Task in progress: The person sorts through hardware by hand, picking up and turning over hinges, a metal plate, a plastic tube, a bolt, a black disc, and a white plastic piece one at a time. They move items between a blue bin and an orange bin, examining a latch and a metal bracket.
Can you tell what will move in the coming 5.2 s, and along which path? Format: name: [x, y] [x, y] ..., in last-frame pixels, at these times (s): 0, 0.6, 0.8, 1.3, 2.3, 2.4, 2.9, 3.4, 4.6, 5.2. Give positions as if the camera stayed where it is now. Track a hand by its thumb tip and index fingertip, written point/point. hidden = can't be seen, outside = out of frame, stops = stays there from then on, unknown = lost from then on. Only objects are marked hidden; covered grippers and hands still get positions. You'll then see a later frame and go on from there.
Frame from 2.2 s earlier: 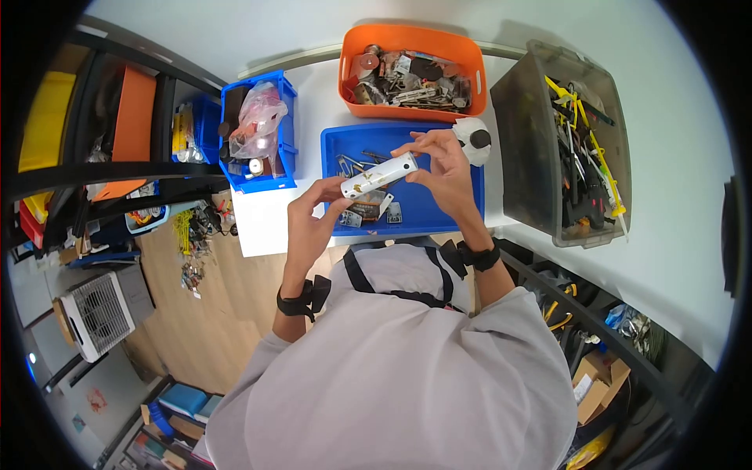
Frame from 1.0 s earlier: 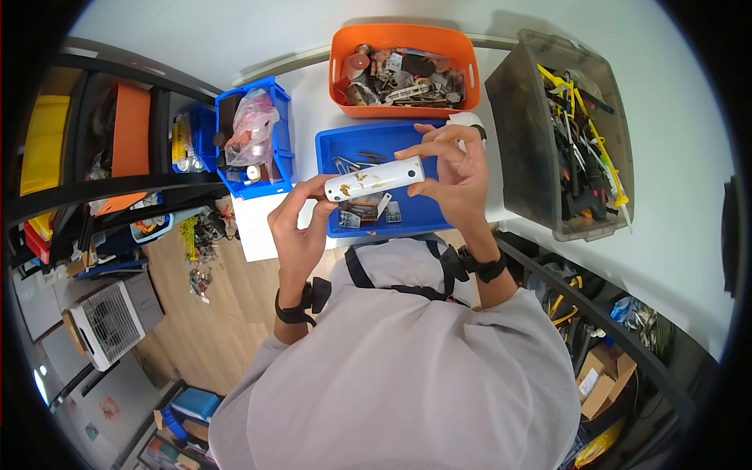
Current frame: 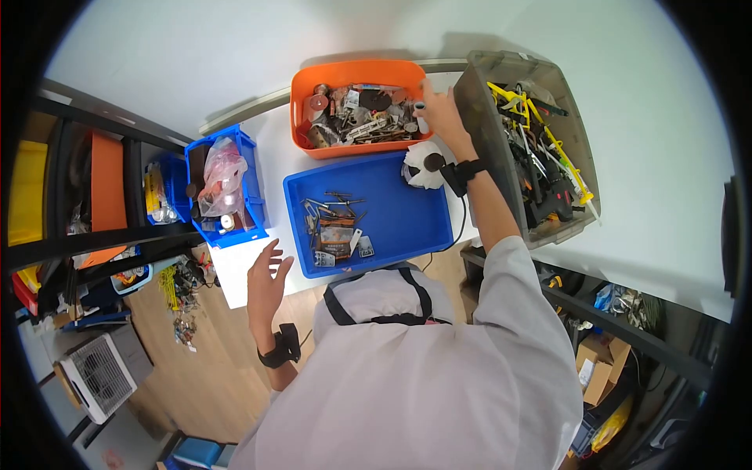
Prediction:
long white metal plate: [421, 108] [395, 137] stops
short white metal bracket: [324, 258] [324, 258] [324, 258] [324, 258] [323, 242] [325, 240] [328, 228] [332, 212] [317, 132] [317, 132]
left hand: [291, 259]/[278, 240] [291, 256]/[280, 239] [291, 254]/[280, 239] [289, 265]/[278, 254] [282, 276]/[273, 266] [286, 269]/[281, 258] [323, 253]/[308, 225] [333, 232]/[321, 205] [313, 149]/[303, 142] [349, 246]/[326, 239]
right hand: [418, 111]/[422, 89] [419, 137]/[412, 110] [403, 177]/[405, 157] [359, 240]/[356, 228] [326, 236]/[324, 232] [331, 238]/[327, 234] [329, 233]/[318, 238] [348, 220]/[332, 232] [441, 235]/[430, 232] [435, 240]/[429, 236]

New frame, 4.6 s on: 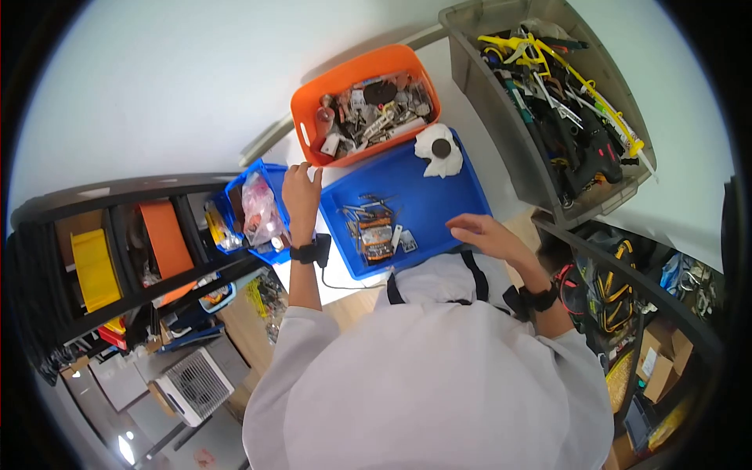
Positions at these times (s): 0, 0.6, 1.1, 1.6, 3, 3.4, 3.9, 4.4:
clear bag of hinges: [376, 237] [376, 237] [377, 229] [371, 232] [394, 230] [328, 141] [298, 109] [313, 121]
left hand: [319, 170]/[309, 165] [388, 245]/[366, 242] [389, 239]/[366, 231] [371, 239]/[371, 221] [372, 230]/[373, 219] [310, 138]/[302, 138] [290, 100]/[286, 103] [300, 101]/[295, 103]
right hand: [454, 232]/[448, 227] [454, 235]/[453, 228] [456, 244]/[456, 236] [453, 242]/[453, 234] [424, 261]/[424, 237] [462, 253]/[466, 228] [482, 247]/[486, 229] [486, 245]/[491, 228]

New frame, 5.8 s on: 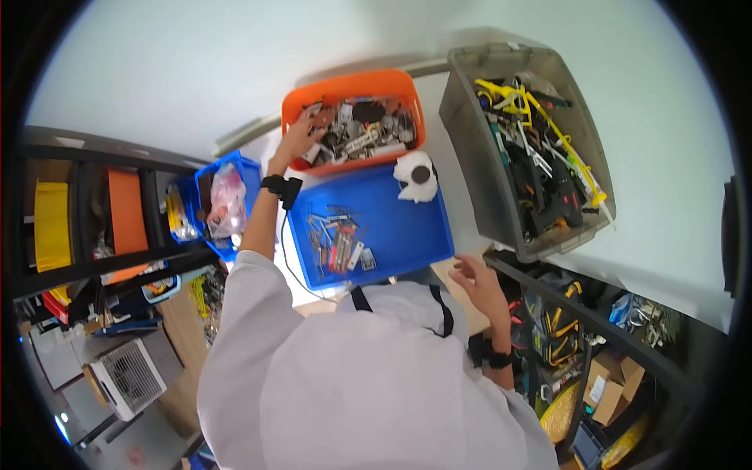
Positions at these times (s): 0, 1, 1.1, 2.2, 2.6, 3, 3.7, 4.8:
slotted silver metal latch: [316, 226] [315, 225] [314, 223] [277, 274] [371, 190] [401, 132] hidden hidden
left hand: [324, 132]/[320, 116] [305, 213]/[304, 213] [304, 211]/[303, 213] [264, 281]/[257, 279] [278, 263]/[255, 239] [273, 271]/[262, 258] [279, 271]/[270, 260] [268, 301]/[260, 294]
right hand: [451, 278]/[456, 260] [440, 272]/[447, 255] [440, 273]/[447, 256] [306, 293]/[300, 283] [388, 209]/[394, 205] [406, 132]/[414, 139] [402, 189]/[411, 188] [349, 260]/[347, 256]

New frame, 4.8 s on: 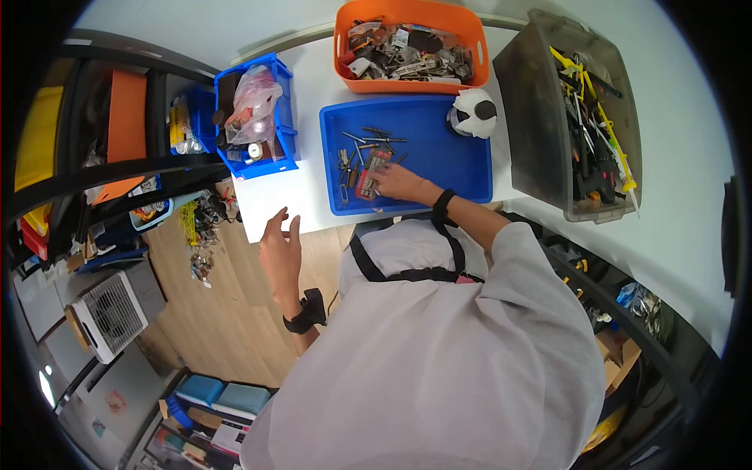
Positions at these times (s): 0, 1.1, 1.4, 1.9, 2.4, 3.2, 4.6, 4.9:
flat metal strip with hole: hidden [375, 164] [376, 168] [384, 161] [399, 36] hidden hidden hidden
left hand: [296, 219]/[284, 210] [346, 188]/[355, 189] [356, 191]/[360, 189] [373, 184]/[377, 188] [352, 196]/[344, 184] [336, 206]/[327, 201] [350, 169]/[345, 169] [356, 175]/[350, 173]
right hand: [382, 187]/[379, 183] [373, 143]/[355, 145] [375, 141]/[356, 139] [385, 153]/[371, 146] [386, 66]/[391, 59] [382, 71]/[381, 63] [469, 185]/[473, 175] [461, 177]/[462, 165]

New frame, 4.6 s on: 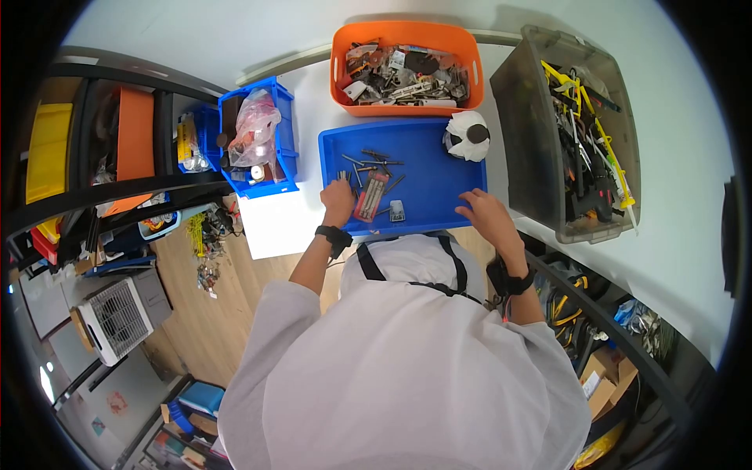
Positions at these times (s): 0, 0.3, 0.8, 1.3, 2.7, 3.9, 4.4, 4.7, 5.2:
long narrow brass hinge: [343, 204] [348, 201] [373, 210] [405, 183] [406, 93] hidden hidden hidden hidden
bunch of silver keys: [343, 176] [343, 176] [343, 176] [343, 176] [343, 176] hidden hidden [358, 167] [385, 172]
left hand: [348, 191]/[344, 191] [351, 199]/[346, 196] [363, 237]/[365, 232] [346, 225]/[363, 220] [336, 220]/[332, 218] [355, 170]/[354, 172] [350, 167]/[349, 167] [349, 173]/[345, 166] [378, 181]/[371, 162]
right hand: [460, 209]/[464, 199] [451, 202]/[453, 189] [396, 196]/[377, 179] [434, 161]/[428, 152] [409, 107]/[404, 95] [480, 183]/[480, 172] [480, 185]/[480, 172] [469, 183]/[470, 170] [400, 197]/[400, 179]

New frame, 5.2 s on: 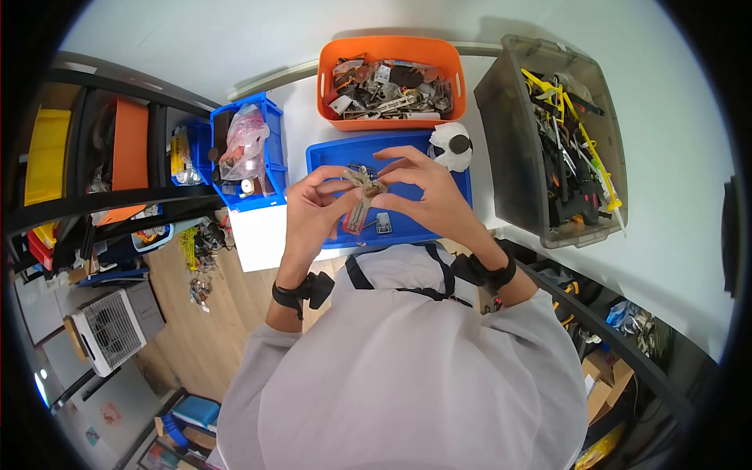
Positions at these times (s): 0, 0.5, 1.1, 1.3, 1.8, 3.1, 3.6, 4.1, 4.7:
bunch of silver keys: [364, 183] [370, 185] [369, 181] [406, 138] [433, 102] hidden hidden hidden hidden
left hand: [358, 191]/[351, 174] [362, 197]/[360, 187] [346, 199]/[343, 179] [325, 199]/[320, 180] [297, 221]/[294, 211] [295, 221]/[297, 217] [286, 239]/[286, 235] [283, 234]/[282, 230] [288, 234]/[286, 228]
right hand: [378, 206]/[378, 190] [376, 201]/[384, 189] [380, 193]/[384, 181] [410, 145]/[415, 136] [438, 109]/[447, 107] [403, 211]/[407, 196] [384, 235]/[392, 220] [393, 225]/[402, 215] [426, 210]/[426, 205]

